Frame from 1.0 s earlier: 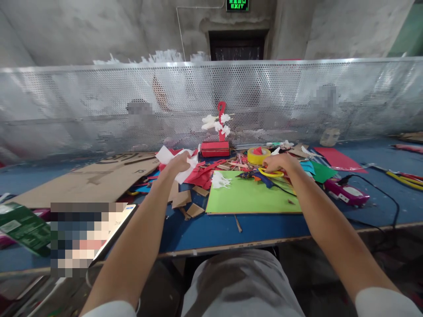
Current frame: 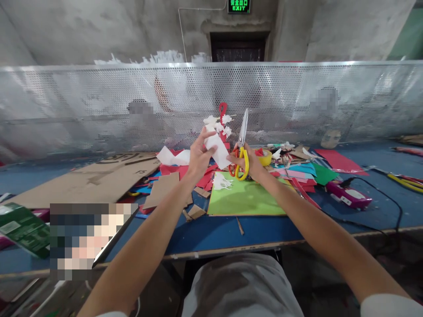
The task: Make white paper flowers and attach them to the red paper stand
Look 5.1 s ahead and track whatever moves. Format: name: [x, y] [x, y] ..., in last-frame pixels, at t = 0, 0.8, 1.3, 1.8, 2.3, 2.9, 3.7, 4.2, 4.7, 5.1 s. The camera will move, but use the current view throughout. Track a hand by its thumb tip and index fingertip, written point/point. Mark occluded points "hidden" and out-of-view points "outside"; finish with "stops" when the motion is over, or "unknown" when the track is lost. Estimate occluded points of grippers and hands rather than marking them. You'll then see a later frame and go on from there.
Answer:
yellow-handled scissors: [243, 151] [246, 149] [247, 147] [251, 152] [246, 160] [245, 160] [248, 158] stops
white paper piece: [217, 151] [221, 154] [221, 152] [203, 142] [205, 141] [205, 141] [206, 142] [211, 142] stops
right hand: [229, 156]/[237, 149] [235, 155]/[240, 148] [236, 151]/[240, 147] [245, 156]/[246, 155] [240, 164]/[242, 163] stops

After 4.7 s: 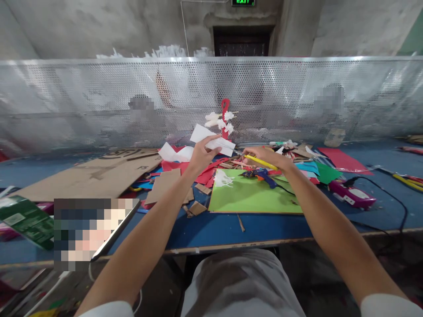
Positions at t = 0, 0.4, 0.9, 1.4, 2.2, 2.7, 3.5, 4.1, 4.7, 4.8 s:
yellow-handled scissors: [250, 157] [251, 157] [254, 157] [253, 158] [250, 158] [254, 157] [254, 163] [257, 159] [268, 164] [272, 171]
white paper piece: [213, 140] [213, 140] [217, 142] [218, 142] [223, 146] [225, 148] [230, 158] [232, 154] [222, 141] [224, 142]
left hand: [223, 148]/[222, 136] [223, 148]/[221, 136] [217, 145]/[218, 139] [217, 144]/[216, 135] [222, 149]/[222, 138] [215, 145]/[219, 140] [225, 157]/[228, 151] [222, 155]/[225, 146] [211, 146]/[217, 138] [213, 145]/[218, 137]
right hand: [242, 161]/[244, 160] [243, 161]/[245, 161] [248, 161]/[248, 160] [247, 162]/[246, 160] [243, 161]/[243, 161] [247, 161]/[248, 161] [247, 169]/[247, 166] [251, 165]/[251, 162] [262, 168]/[265, 164] [267, 171]/[272, 169]

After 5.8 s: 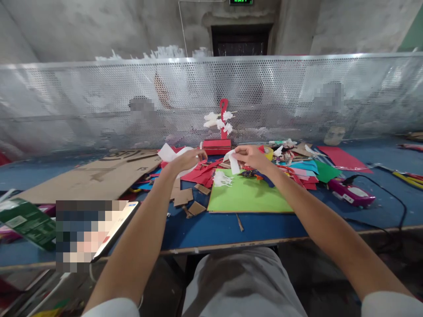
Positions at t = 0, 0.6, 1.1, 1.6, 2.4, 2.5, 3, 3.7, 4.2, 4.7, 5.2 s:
white paper strip: [188, 170] [188, 174] [192, 177] [190, 178] [183, 180] stops
left hand: [196, 161]/[208, 159] [189, 169]/[198, 164] [191, 168]/[199, 162] [222, 152]/[225, 151] [232, 155]/[222, 149] [231, 154]/[221, 151] [234, 155]/[233, 156] [234, 156]/[230, 156] stops
right hand: [232, 155]/[233, 157] [231, 156]/[232, 158] [230, 157]/[231, 158] [230, 158]/[230, 157] [230, 157]/[233, 155] [230, 157]/[234, 155] [232, 157]/[238, 152] [235, 155]/[237, 149] [234, 156]/[236, 152] [233, 156]/[235, 153] [233, 155]/[234, 155]

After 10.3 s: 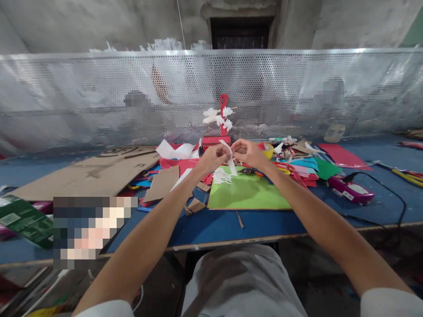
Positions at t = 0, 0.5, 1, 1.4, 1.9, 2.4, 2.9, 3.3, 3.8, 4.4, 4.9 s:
white paper piece: [231, 157] [232, 157] [231, 153] [231, 154] [229, 154] [229, 152] [214, 143] [216, 141] [222, 144] [232, 156] [232, 157]
white paper strip: hidden hidden hidden hidden hidden hidden [250, 139] [262, 145] [258, 165] [255, 172] [255, 172]
left hand: [229, 156]/[230, 156] [235, 156]/[231, 156] [228, 155]/[228, 155] [232, 155]/[229, 152] [227, 152]/[225, 153] [224, 154]/[226, 152] [211, 145]/[212, 145] [216, 142]/[216, 147] [225, 147]/[222, 148] [233, 156]/[230, 155] [235, 159]/[232, 157]
right hand: [232, 155]/[232, 150] [233, 155]/[233, 150] [233, 154]/[234, 148] [232, 154]/[233, 148] [235, 152]/[234, 148] [237, 151]/[236, 149] [257, 139]/[259, 133] [255, 136]/[255, 140] [258, 153]/[258, 153] [242, 147]/[241, 145] [234, 158]/[231, 153]

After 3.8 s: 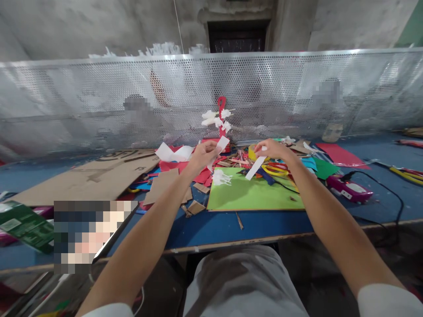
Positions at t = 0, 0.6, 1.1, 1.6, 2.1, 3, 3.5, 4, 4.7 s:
white paper piece: [221, 146] [231, 157] [231, 159] [234, 160] [233, 158] [234, 157] [234, 155] [224, 158] [225, 159]
left hand: [224, 148]/[220, 149] [232, 158]/[229, 156] [234, 160]/[230, 158] [230, 160]/[226, 162] [231, 161]/[227, 163] [232, 163]/[232, 155] [232, 163]/[234, 160] [227, 153]/[225, 150] [226, 153]/[227, 151]
right hand: [257, 154]/[256, 154] [241, 149]/[239, 146] [232, 160]/[229, 154] [233, 169]/[226, 158] [231, 158]/[230, 160] [234, 152]/[234, 153] [233, 156]/[233, 154] [228, 161]/[226, 151] [228, 162]/[227, 154]

